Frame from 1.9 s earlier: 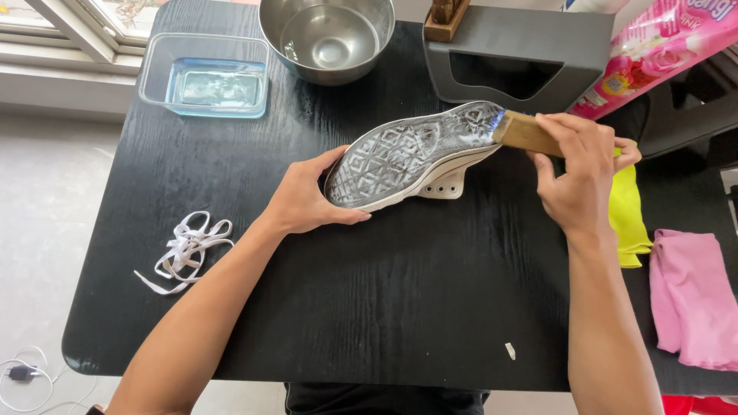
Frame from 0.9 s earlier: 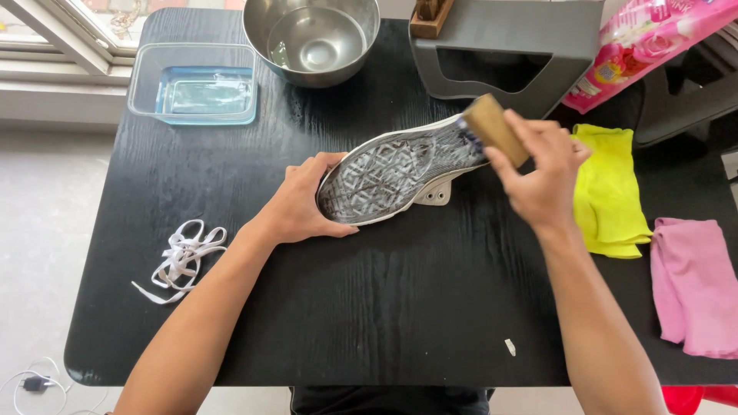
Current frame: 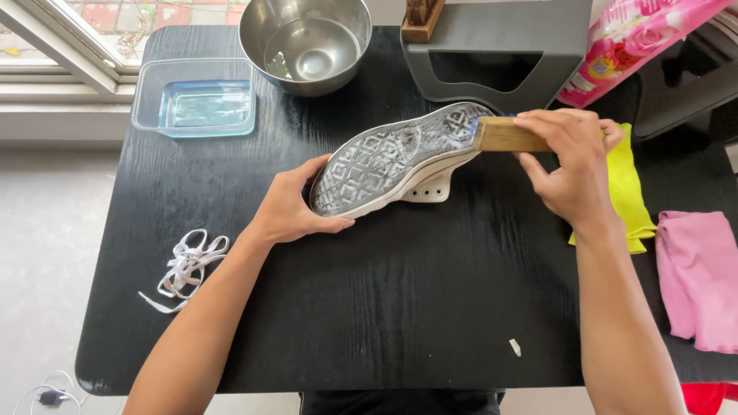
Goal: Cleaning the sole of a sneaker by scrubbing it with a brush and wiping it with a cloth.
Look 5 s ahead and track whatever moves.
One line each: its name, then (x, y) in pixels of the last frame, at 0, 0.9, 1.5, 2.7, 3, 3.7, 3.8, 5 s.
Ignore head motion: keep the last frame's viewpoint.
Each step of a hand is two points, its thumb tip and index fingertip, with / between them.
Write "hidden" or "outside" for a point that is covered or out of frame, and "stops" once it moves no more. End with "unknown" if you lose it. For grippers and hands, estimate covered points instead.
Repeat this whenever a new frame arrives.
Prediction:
wooden scrub brush with blue bristles: (511, 135) (441, 157) (477, 135) (508, 140) (504, 126) (493, 140) (494, 151) (471, 141)
left hand: (349, 225)/(337, 159) (355, 239)/(341, 164) (353, 239)/(339, 162) (353, 234)/(342, 159) (352, 238)/(342, 159) (354, 235)/(342, 157) (355, 229)/(342, 152) (360, 230)/(345, 153)
right hand: (521, 151)/(519, 122) (435, 178)/(443, 155) (467, 154)/(480, 138) (513, 159)/(508, 123) (498, 144)/(509, 111) (491, 158)/(500, 112) (501, 167)/(498, 131) (466, 162)/(477, 128)

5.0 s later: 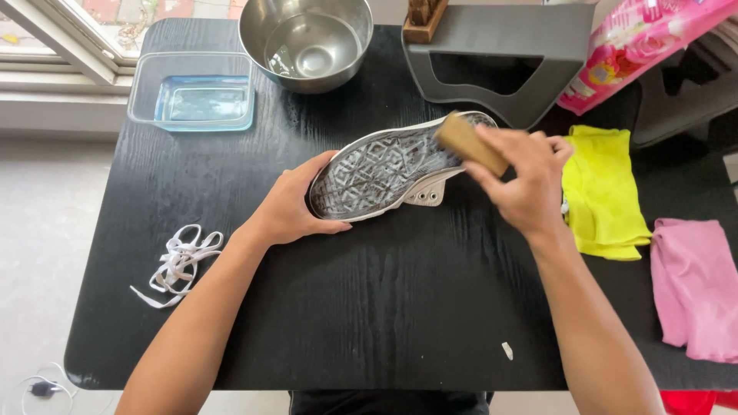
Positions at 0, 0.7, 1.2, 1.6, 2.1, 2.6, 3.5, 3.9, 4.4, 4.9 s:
white sneaker with dark sole: (400, 166) (404, 169) (397, 169) (396, 171) (394, 169) (394, 170) (394, 167) (394, 169) (402, 170) (414, 155)
wooden scrub brush with blue bristles: (470, 144) (463, 144) (489, 131) (501, 128) (503, 136) (492, 153) (507, 143) (497, 138) (472, 142) (407, 181)
left hand: (356, 230)/(344, 152) (350, 236)/(341, 161) (342, 234)/(334, 156) (340, 232)/(333, 159) (338, 231)/(330, 159) (339, 235)/(333, 160) (338, 236)/(329, 158) (342, 235)/(332, 156) (348, 237)/(337, 163) (366, 235)/(355, 156)
right hand: (464, 165)/(477, 131) (453, 163)/(472, 134) (479, 148)/(498, 125) (492, 143)/(512, 120) (494, 152)/(519, 125) (484, 179)/(501, 139) (497, 166)/(525, 134) (488, 153)/(512, 120) (462, 161)/(481, 124) (408, 204)/(410, 167)

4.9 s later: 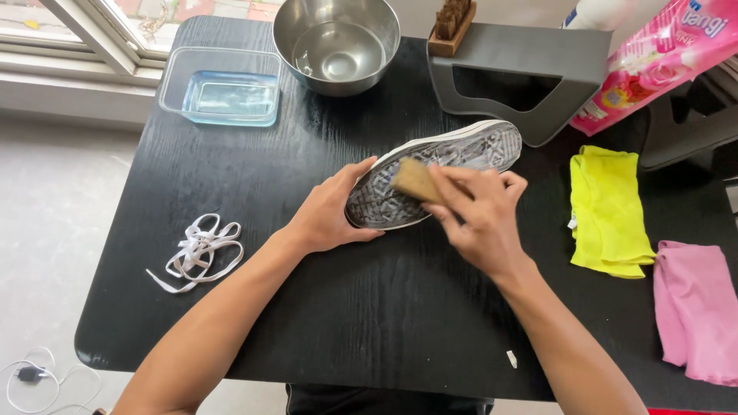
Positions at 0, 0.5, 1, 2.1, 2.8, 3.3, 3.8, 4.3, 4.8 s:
white sneaker with dark sole: (431, 160) (434, 156) (425, 175) (419, 169) stops
wooden scrub brush with blue bristles: (424, 184) (425, 177) (456, 158) (528, 144) (492, 156) (505, 158) (472, 168) (439, 199) (443, 199)
left hand: (379, 234)/(374, 158) (380, 237)/(376, 158) (372, 228)/(369, 152) (361, 224)/(356, 154) stops
right hand: (424, 207)/(428, 171) (431, 201)/(433, 169) (461, 183)/(465, 158) (519, 151)/(547, 128) (477, 169)/(505, 144) (492, 169)/(522, 144) (460, 182)/(481, 154) (435, 220)/(437, 183) (438, 219)/(441, 185)

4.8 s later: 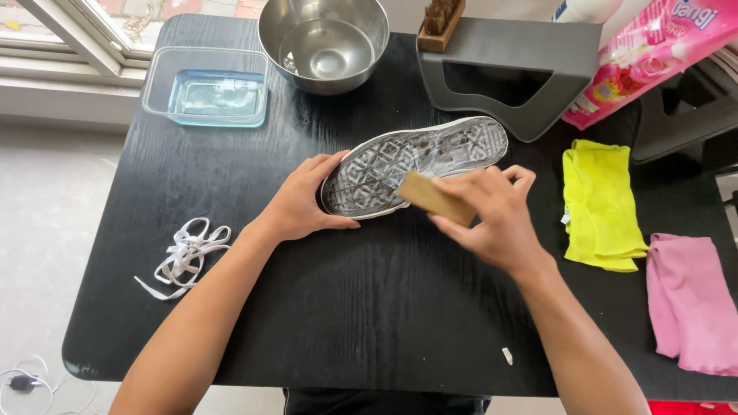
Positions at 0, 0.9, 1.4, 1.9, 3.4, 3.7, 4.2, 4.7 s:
white sneaker with dark sole: (412, 165) (413, 167) (414, 167) (414, 169) (418, 177) (427, 190) (427, 195) (421, 167)
wooden scrub brush with blue bristles: (436, 198) (500, 148) (509, 143) (506, 150) (448, 157) (428, 170) (422, 176) (516, 140)
left hand: (356, 227)/(348, 150) (358, 226)/(349, 152) (358, 227)/(350, 150) (358, 229)/(351, 151) (361, 234)/(359, 156) (386, 240)/(379, 161) (378, 238)/(373, 160) (368, 233)/(359, 161)
right hand: (431, 219)/(434, 184) (489, 161)/(508, 133) (499, 156)/(521, 125) (508, 169)/(511, 134) (458, 178)/(457, 148) (440, 185)/(435, 158) (450, 195)/(432, 171) (522, 156)/(530, 130)

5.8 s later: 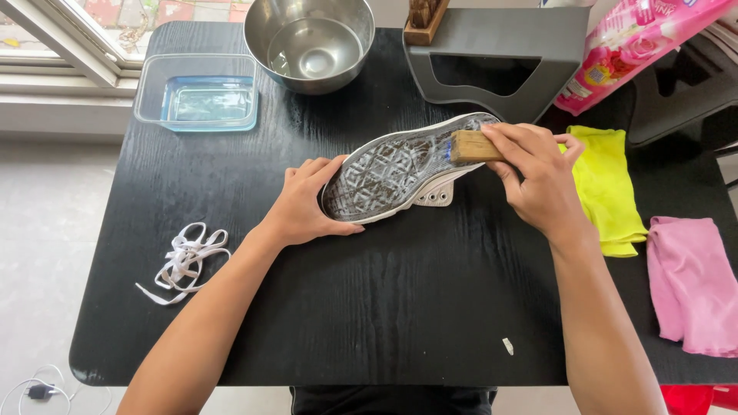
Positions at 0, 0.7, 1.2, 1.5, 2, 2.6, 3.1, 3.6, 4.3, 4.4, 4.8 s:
wooden scrub brush with blue bristles: (480, 148) (480, 148) (480, 148) (480, 149) (475, 152) (500, 147) (474, 130) (488, 136) (447, 157) (438, 159) (428, 160)
right hand: (487, 160)/(483, 131) (487, 161)/(483, 131) (488, 162)/(484, 133) (488, 163)/(486, 133) (493, 169)/(479, 138) (511, 163)/(505, 131) (488, 153)/(489, 118) (505, 157)/(497, 122) (458, 174)/(453, 144) (456, 170)/(448, 142) (441, 172)/(434, 143)

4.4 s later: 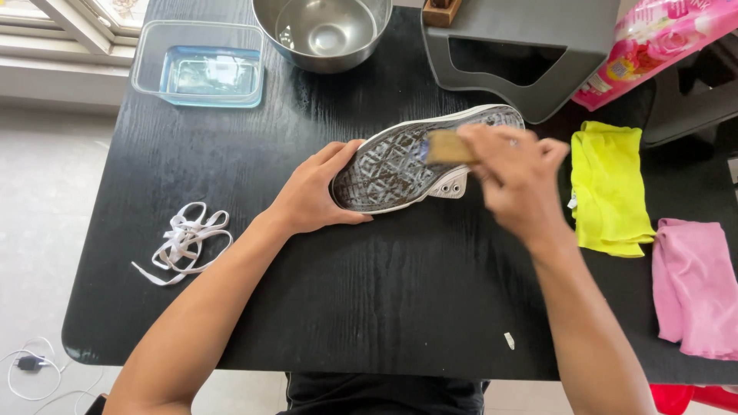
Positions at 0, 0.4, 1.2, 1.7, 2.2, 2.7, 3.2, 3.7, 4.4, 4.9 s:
wooden scrub brush with blue bristles: (452, 148) (442, 148) (492, 138) (532, 134) (517, 141) (481, 136) (498, 130) (506, 131) (442, 152) (436, 120)
right hand: (470, 161)/(465, 130) (454, 162)/(450, 131) (503, 161)/(498, 124) (527, 157)/(542, 119) (514, 166)/(526, 128) (486, 162)/(491, 121) (503, 155)/(510, 112) (511, 149)/(516, 112) (453, 167)/(450, 134) (455, 142)/(447, 103)

